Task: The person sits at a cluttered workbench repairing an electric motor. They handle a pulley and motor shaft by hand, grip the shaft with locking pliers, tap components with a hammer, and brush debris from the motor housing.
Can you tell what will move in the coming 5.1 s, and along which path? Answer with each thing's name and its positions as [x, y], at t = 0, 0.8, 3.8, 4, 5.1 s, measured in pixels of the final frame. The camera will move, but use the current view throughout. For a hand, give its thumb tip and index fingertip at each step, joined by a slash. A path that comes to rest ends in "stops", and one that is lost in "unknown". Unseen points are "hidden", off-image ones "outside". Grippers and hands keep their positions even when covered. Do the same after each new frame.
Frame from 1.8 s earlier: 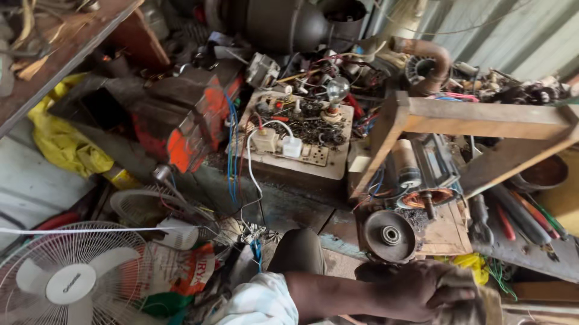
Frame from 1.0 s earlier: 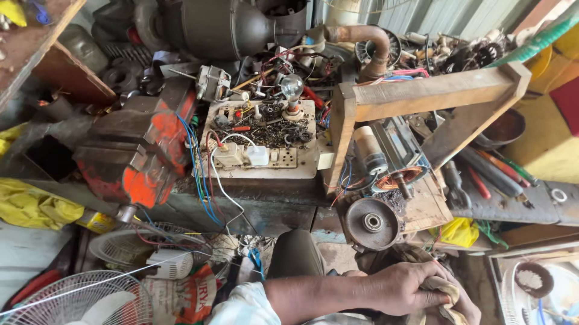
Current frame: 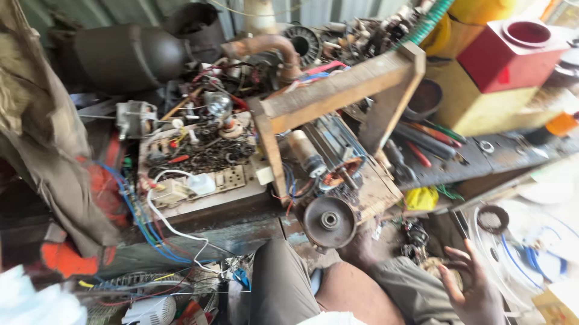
dirty khaki rag: [45, 135] [152, 90] stops
left hand: [90, 35]/[59, 12] outside/[303, 300] unknown
right hand: [437, 270]/[466, 238] [426, 271]/[445, 238] [383, 198]/[372, 176] [362, 205]/[359, 173] [347, 204]/[354, 170]

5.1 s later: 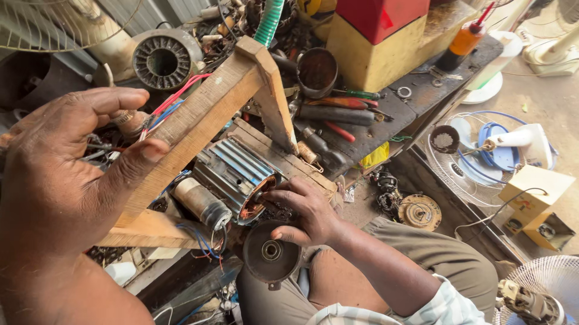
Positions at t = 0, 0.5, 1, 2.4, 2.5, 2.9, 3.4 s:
left hand: [176, 148]/[133, 98] [178, 142]/[140, 101] [175, 148]/[145, 125] [174, 141]/[137, 128] [174, 140]/[137, 127] [170, 142]/[133, 129] [154, 134]/[134, 125]

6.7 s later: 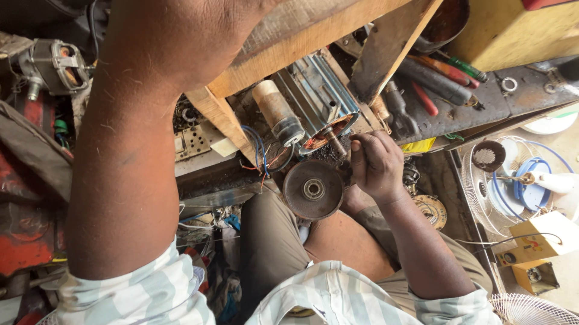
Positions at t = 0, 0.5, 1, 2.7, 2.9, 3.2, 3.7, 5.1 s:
right hand: [355, 140]/[353, 139] [355, 140]/[354, 138] [353, 141]/[353, 140] [354, 139]/[353, 138] [354, 139]/[353, 138] [353, 142]/[354, 140] [334, 163]/[346, 155] [379, 131]/[383, 124]

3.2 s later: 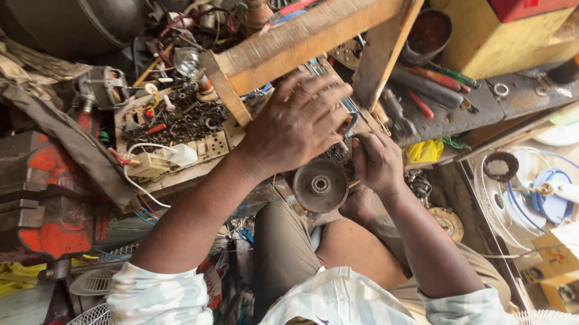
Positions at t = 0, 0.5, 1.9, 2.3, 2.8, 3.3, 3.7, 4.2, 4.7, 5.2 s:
left hand: [343, 139]/[346, 106] [336, 132]/[349, 97] [311, 135]/[336, 97] [333, 112]/[339, 97] [336, 114]/[341, 99] [339, 110]/[341, 97] [338, 111]/[340, 96] [344, 109]/[345, 93] [343, 105]/[345, 88] [336, 107]/[338, 87]
right hand: [356, 140]/[356, 138] [339, 157]/[349, 149] [378, 129]/[382, 123] [377, 124]/[382, 112] [375, 126]/[380, 118] [372, 126]/[377, 121] [375, 128]/[378, 123] [375, 125]/[377, 120] [373, 121]/[376, 116] [370, 121]/[383, 100]

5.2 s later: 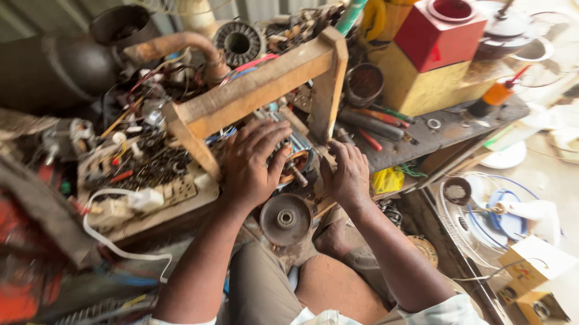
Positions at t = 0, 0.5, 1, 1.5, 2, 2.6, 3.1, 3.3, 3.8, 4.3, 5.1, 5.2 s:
round dark metal motor end cover with bearing: [286, 218] [286, 218] [286, 218] [286, 218] [286, 218] [286, 218] [286, 218] [286, 218] [286, 218] [286, 218] [301, 224] [334, 210]
silver locking pliers: hidden hidden hidden hidden hidden [471, 62] [340, 243] [328, 225] [332, 223] [245, 273] [188, 265] [192, 261]
left hand: [288, 147]/[288, 130] [283, 145]/[283, 124] [287, 146]/[282, 125] [286, 146]/[282, 125] [284, 144]/[280, 124] [287, 154]/[281, 132] [348, 258]/[366, 230] [338, 228]/[353, 214] [337, 225]/[350, 212] [240, 279]/[258, 254] [179, 257]/[196, 230] [183, 255]/[200, 228]
right hand: [326, 158]/[334, 139] [346, 95]/[380, 42] [323, 90]/[332, 77] [311, 56]/[314, 57] [326, 26]/[321, 32] [469, 111]/[477, 100] [384, 259]/[385, 233] [349, 303]/[374, 228] [355, 299]/[378, 232] [323, 239]/[331, 189] [298, 261]/[302, 197] [323, 239]/[341, 184]

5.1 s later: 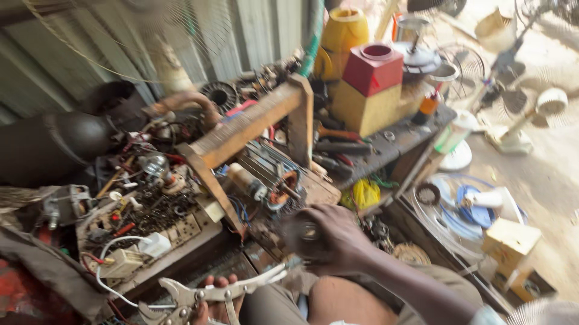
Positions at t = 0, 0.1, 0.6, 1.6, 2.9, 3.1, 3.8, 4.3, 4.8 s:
round dark metal motor end cover with bearing: [308, 234] [334, 214] [336, 129] stops
silver locking pliers: [208, 300] [211, 294] [281, 260] [335, 222] [333, 219] [334, 221] [333, 225] [332, 233] [329, 231]
left hand: [198, 293]/[210, 265] [203, 289]/[214, 261] [284, 256]/[294, 238] [340, 215]/[343, 202] [341, 215]/[340, 200] [342, 216]/[342, 204] [352, 226]/[346, 217] [357, 237]/[352, 226] [357, 236]/[351, 223]
right hand: [312, 267]/[305, 207] [329, 242]/[334, 188] [346, 170]/[354, 138] [379, 278]/[373, 221] [375, 272]/[374, 218] [372, 274]/[370, 222] [367, 277]/[367, 228] [394, 302]/[394, 289] [390, 293]/[387, 294]

